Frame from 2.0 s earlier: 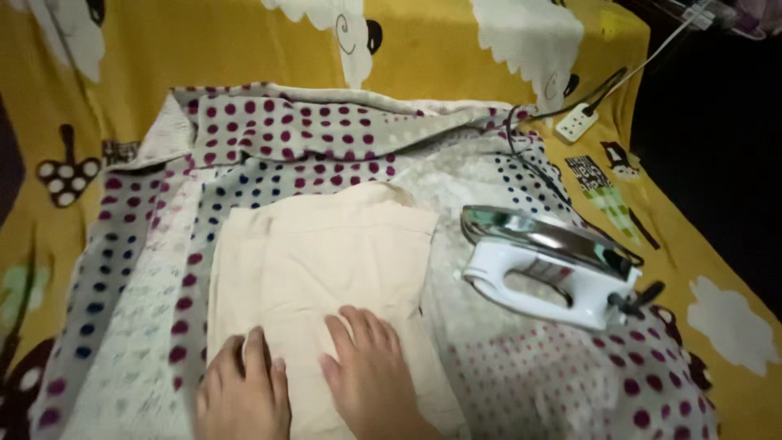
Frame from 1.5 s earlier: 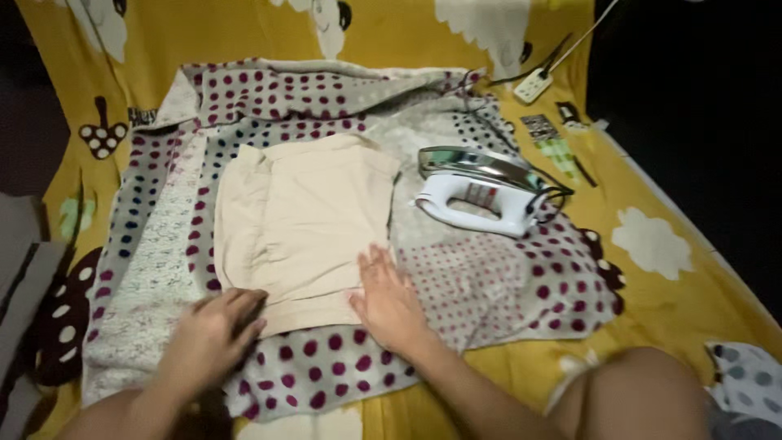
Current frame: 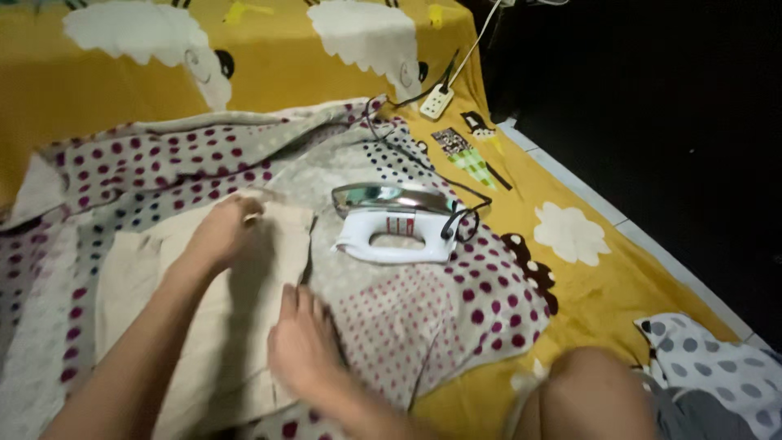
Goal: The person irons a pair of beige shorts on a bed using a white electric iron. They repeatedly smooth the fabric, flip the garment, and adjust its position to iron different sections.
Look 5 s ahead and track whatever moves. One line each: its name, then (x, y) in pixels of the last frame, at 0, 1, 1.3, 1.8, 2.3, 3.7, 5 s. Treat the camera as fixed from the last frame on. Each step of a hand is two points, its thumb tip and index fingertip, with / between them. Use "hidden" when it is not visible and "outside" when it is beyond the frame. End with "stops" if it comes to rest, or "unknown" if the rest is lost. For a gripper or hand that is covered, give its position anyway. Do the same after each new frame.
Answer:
beige shorts: (205, 312) (210, 304) (226, 300) (218, 302) (206, 307) (188, 294) (203, 292)
left hand: (252, 225)/(257, 215) (173, 197)/(176, 198) (134, 240)/(145, 230) (148, 236)/(143, 245) (143, 235)/(138, 236) (87, 339)/(77, 351) (109, 392)/(90, 400)
right hand: (278, 326)/(293, 283) (277, 332)/(304, 292) (245, 241)/(250, 201) (264, 206)/(284, 205) (279, 209)/(279, 202) (220, 300)/(242, 261) (309, 330)/(310, 325)

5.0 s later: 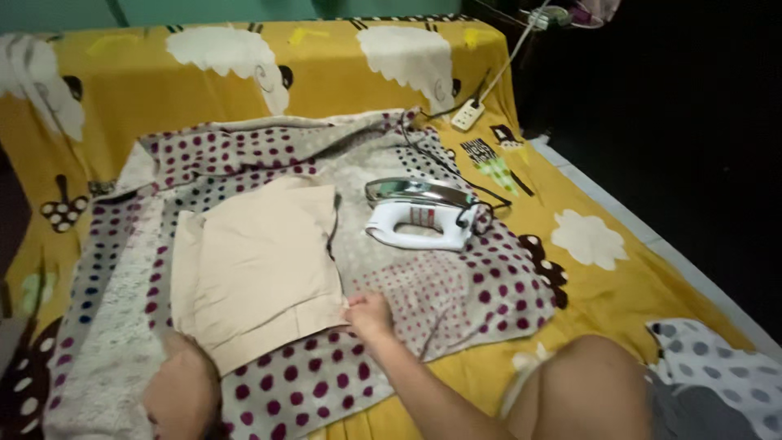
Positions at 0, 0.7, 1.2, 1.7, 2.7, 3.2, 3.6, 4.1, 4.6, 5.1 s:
beige shorts: (259, 271) (260, 268) (256, 281) (249, 287) (249, 285) (249, 281) (245, 282) (247, 273) stops
left hand: (185, 344)/(170, 350) (202, 343)/(197, 333) (234, 296)/(223, 278) (307, 205)/(304, 201) (325, 194)/(316, 200) (319, 202)/(318, 201) (318, 205)/(319, 203) (208, 226)/(185, 225) (207, 274)/(173, 263) (338, 353)/(322, 318)
right hand: (343, 313)/(343, 309) (335, 322)/(351, 330) (332, 296)/(343, 275) (282, 330)/(296, 281) (277, 328)/(287, 298) (287, 319)/(290, 303) (282, 315)/(287, 293) (272, 315)/(288, 277) (282, 297)/(305, 260) (362, 350)/(361, 317)

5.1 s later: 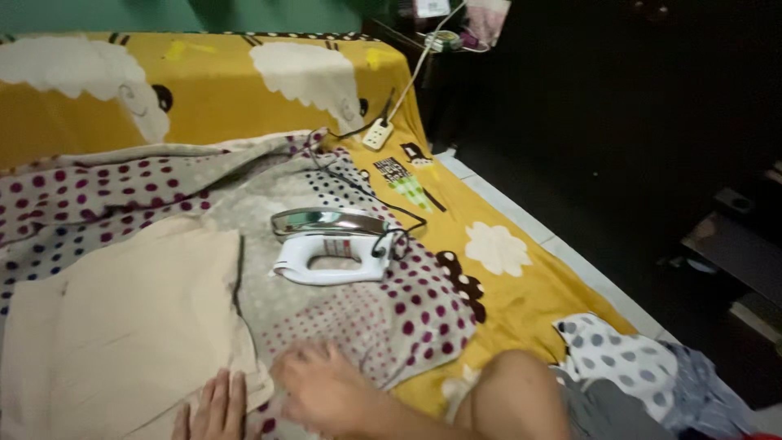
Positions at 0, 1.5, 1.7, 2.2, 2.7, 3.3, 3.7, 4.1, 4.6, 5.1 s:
beige shorts: (132, 336) (127, 325) (125, 326) (130, 332) (122, 340) (121, 336) (114, 333) (137, 339) (152, 331) (141, 322)
white electric iron: (332, 246) (169, 366) (165, 361) (99, 368) (103, 369) (102, 334) (130, 313) (110, 277) (94, 279) (155, 315)
left hand: (259, 406)/(236, 369) outside outside outside outside (4, 436)/outside (21, 337)/(26, 364) (22, 341)/(31, 367) (24, 334)/(40, 364) (12, 334)/(31, 361)
right hand: (281, 403)/(278, 363) (111, 374)/(152, 324) (101, 372)/(130, 319) (44, 386)/(69, 328) (62, 390)/(75, 337) (38, 330)/(71, 285) (95, 288)/(140, 266) (74, 251)/(110, 241) (55, 264)/(92, 246) (116, 302)/(141, 286)

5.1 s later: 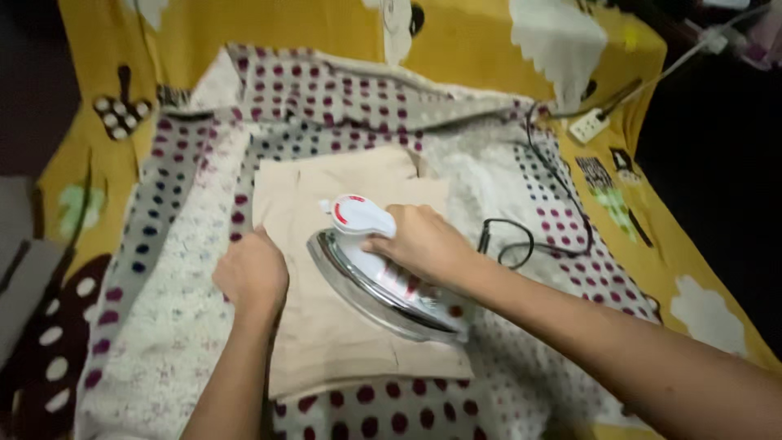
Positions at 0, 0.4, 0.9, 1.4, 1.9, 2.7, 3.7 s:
beige shorts: (360, 269) (361, 279) (358, 277) (356, 280) (349, 288) (366, 275) (369, 287)
white electric iron: (391, 275) (357, 211) (416, 270) (405, 222) (399, 231) (408, 198) (443, 215)
left hand: (260, 234)/(259, 260) (266, 233)/(264, 260) (258, 241)/(257, 270) (262, 242)/(256, 269) (260, 246)/(253, 271) (324, 215)/(313, 187) (322, 226)/(300, 196)
right hand: (366, 249)/(381, 238) (336, 181)/(363, 171) (394, 252)/(406, 236) (389, 187)/(411, 178) (387, 206)/(407, 195) (402, 176)/(421, 168) (438, 185)/(451, 183)

